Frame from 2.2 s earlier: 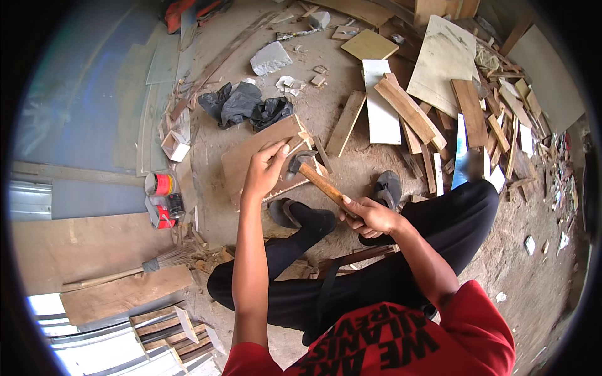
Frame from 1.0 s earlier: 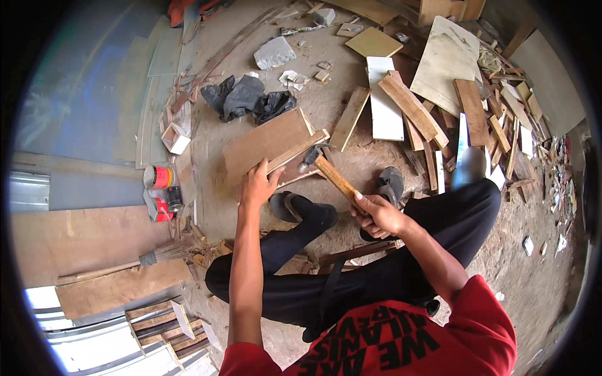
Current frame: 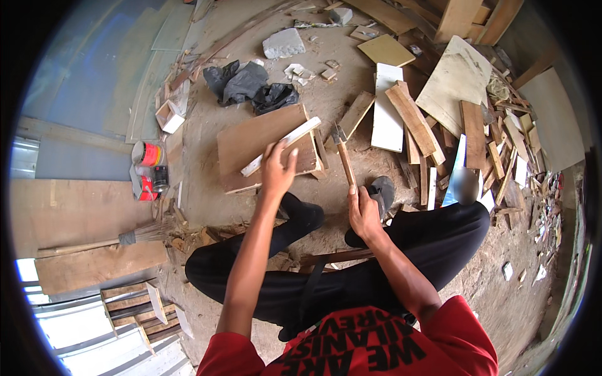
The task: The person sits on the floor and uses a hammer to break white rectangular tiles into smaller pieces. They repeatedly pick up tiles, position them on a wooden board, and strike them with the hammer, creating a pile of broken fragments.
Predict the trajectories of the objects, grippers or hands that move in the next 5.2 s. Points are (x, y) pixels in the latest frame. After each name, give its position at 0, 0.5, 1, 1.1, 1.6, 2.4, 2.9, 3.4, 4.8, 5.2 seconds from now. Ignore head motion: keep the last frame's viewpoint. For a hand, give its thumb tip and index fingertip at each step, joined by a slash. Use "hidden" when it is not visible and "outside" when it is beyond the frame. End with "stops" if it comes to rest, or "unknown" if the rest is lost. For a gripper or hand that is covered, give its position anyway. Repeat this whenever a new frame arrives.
claw hammer with wooden handle: (345, 162) (336, 165) (350, 157) (347, 157) (339, 161) (350, 162) (346, 163) (342, 164) (341, 171) (343, 175)
narrow white-faced wooden strip: (281, 146) (277, 144) (277, 144) (277, 144) (281, 149) (273, 156) (277, 163) (274, 168) (279, 173) (280, 173)
left hand: (295, 151)/(286, 139) (321, 143)/(316, 142) (310, 120)/(309, 122) (285, 86)/(279, 93) (289, 152)/(279, 141) (270, 144)/(272, 148) (277, 161)/(284, 172) (301, 155)/(296, 144) (310, 161)/(303, 152) (312, 161)/(305, 152)
right hand: (352, 189)/(355, 198) (344, 191)/(352, 195) (353, 184)/(358, 195) (351, 183)/(356, 196) (343, 185)/(347, 199) (351, 188)/(347, 201) (349, 188)/(345, 203) (345, 189)/(343, 203) (344, 194)/(345, 204) (348, 200)/(347, 212)

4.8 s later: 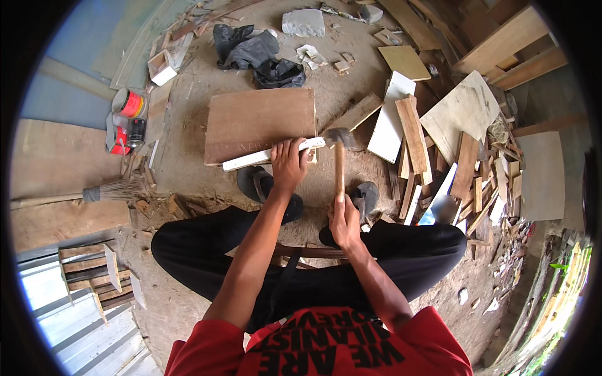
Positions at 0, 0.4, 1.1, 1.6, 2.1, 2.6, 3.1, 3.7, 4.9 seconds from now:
claw hammer with wooden handle: (340, 169) (313, 169) (356, 206) (359, 211) (349, 219) (365, 218) (373, 226) (362, 189) (368, 197)
narrow white-faced wooden strip: (273, 154) (273, 154) (282, 134) (271, 140) (257, 144) (266, 135) (271, 148) (293, 156) (280, 128)
left hand: (306, 149)/(303, 138) (309, 150)/(304, 139) (300, 128)/(307, 121) (293, 139)/(306, 132) (282, 144)/(296, 137) (257, 135)/(249, 129) (242, 155)/(230, 154) (293, 188)/(286, 192) (325, 157)/(320, 154)
right hand: (338, 193)/(334, 203) (339, 199)/(334, 211) (330, 196)/(324, 222) (329, 198)/(320, 224) (325, 201)/(319, 228) (335, 200)/(326, 226) (339, 203)/(329, 228) (332, 195)/(317, 211) (328, 197)/(334, 206)

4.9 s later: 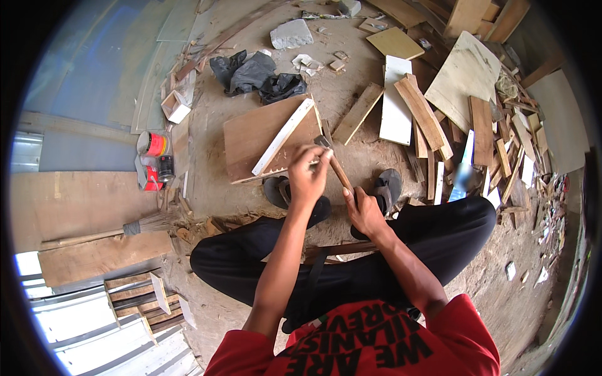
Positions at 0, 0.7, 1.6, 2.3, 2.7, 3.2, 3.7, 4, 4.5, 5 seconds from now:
claw hammer with wooden handle: (338, 169) (348, 160) (400, 147) (497, 149) (511, 214) (435, 218) stops
narrow white-faced wooden strip: (283, 136) (286, 134) (374, 132) stops
squarish white board: hidden hidden (487, 185) (487, 185) (487, 185) (487, 185) (485, 181) (508, 155) (511, 106) (475, 119)
left hand: (330, 153)/(325, 152) (291, 143)/(279, 134) (342, 133)/(334, 126) (351, 110)/(343, 49) (496, 152)/(500, 116) (482, 156)/(484, 143) (498, 134)/(492, 121) (497, 124)/(486, 103) (503, 101)/(497, 91) (463, 83)/(462, 97)
right hand: (346, 191)/(356, 199) (354, 183)/(359, 196) (391, 165)/(380, 180) (462, 175)/(442, 176) (492, 221)/(493, 222) (435, 220)/(451, 219) (483, 189)/(482, 193) (510, 173)/(505, 168) (515, 152)/(502, 140) (428, 229)/(444, 233)

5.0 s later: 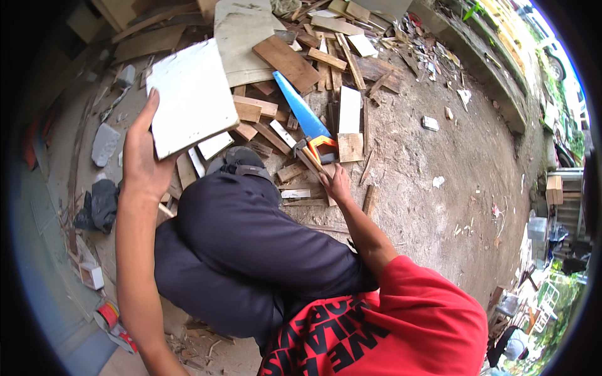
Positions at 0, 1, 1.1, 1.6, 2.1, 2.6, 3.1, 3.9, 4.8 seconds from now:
claw hammer with wooden handle: (313, 163) (313, 163) (313, 163) (313, 163) (313, 163) (313, 163) (315, 159) (159, 80) (85, 155)
squarish white board: (192, 98) (196, 95) (196, 92) (173, 106) (137, 144) (162, 148) (147, 133) (66, 250) (159, 221)
rectangular white board: (350, 111) (355, 109) (357, 108) (318, 91) (234, 109) (230, 124) stops
left hand: (157, 90)/(182, 88) (162, 90)/(183, 91) (163, 88)/(185, 88) (141, 103)/(163, 101) (101, 145)/(125, 135) (130, 145)/(144, 141) (117, 141)/(135, 129) (38, 251)/(49, 240) (145, 199)/(142, 198)
right hand: (320, 175)/(337, 164) (365, 116)/(362, 116) (368, 114)/(365, 115) (335, 96)/(327, 94) (265, 103)/(271, 104) (331, 169)/(341, 162) (321, 172)/(327, 169) (180, 91)/(193, 116) (105, 151)/(122, 148)

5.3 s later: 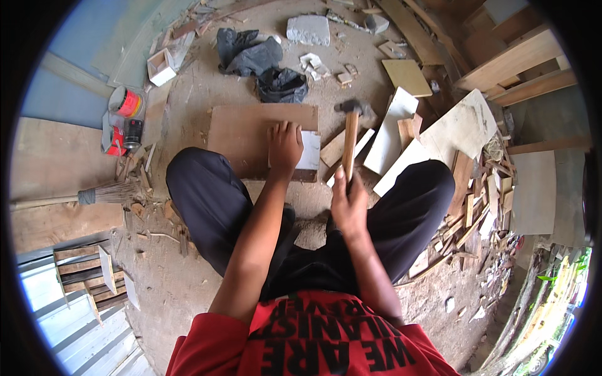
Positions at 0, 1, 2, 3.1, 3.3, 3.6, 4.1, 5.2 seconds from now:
claw hammer with wooden handle: (350, 143) (332, 172) (346, 166) (348, 177) (342, 174) (349, 170) (335, 175) (361, 166)
squarish white board: (299, 149) (303, 150) (300, 149) (307, 148) (307, 149) (308, 148) (309, 149) (296, 123)
left hand: (299, 128)/(295, 128) (302, 127)/(298, 127) (296, 137)/(284, 123) (310, 132)/(305, 122) (308, 133)/(302, 126) (308, 134)/(304, 129) (308, 133)/(305, 129) (295, 115)/(298, 107)
right hand: (339, 171)/(339, 182) (331, 194)/(330, 207) (331, 188)/(330, 193) (336, 191)/(331, 202) (335, 194)/(329, 202) (339, 193)/(334, 203) (333, 195)/(331, 204) (351, 190)/(334, 197)

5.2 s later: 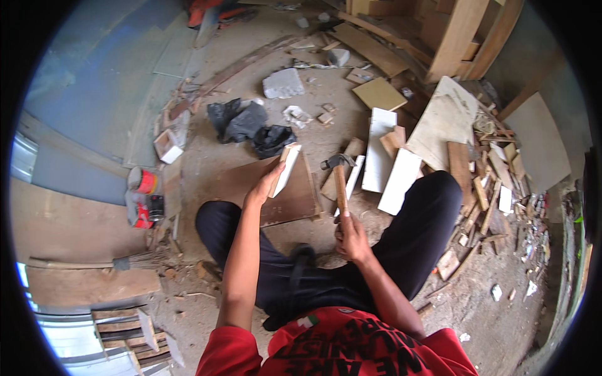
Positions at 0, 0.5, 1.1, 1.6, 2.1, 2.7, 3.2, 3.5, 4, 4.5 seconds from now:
claw hammer with wooden handle: (340, 186) (297, 227) (305, 217) (313, 201) (336, 191) (321, 202) (321, 203) (326, 204) (324, 203) (329, 198)
squarish white board: (285, 170) (273, 198) (274, 192) (279, 175) (288, 187) (270, 196) (270, 196) (270, 196) (283, 191) (305, 183)
left hand: (283, 163)/(286, 157) (267, 205)/(277, 194) (272, 195)/(280, 180) (264, 169)/(280, 165) (297, 201)/(277, 170) (305, 171)/(304, 173) (303, 174)/(302, 174) (276, 114)/(267, 113) (272, 178)/(269, 176) (297, 173)/(293, 169)
right hand: (346, 211)/(335, 223) (317, 237)/(320, 259) (322, 230)/(322, 251) (324, 220)/(322, 242) (338, 213)/(339, 225) (327, 226)/(337, 229) (325, 225)/(334, 230) (328, 225)/(336, 231) (326, 223)/(331, 234) (333, 221)/(338, 232)

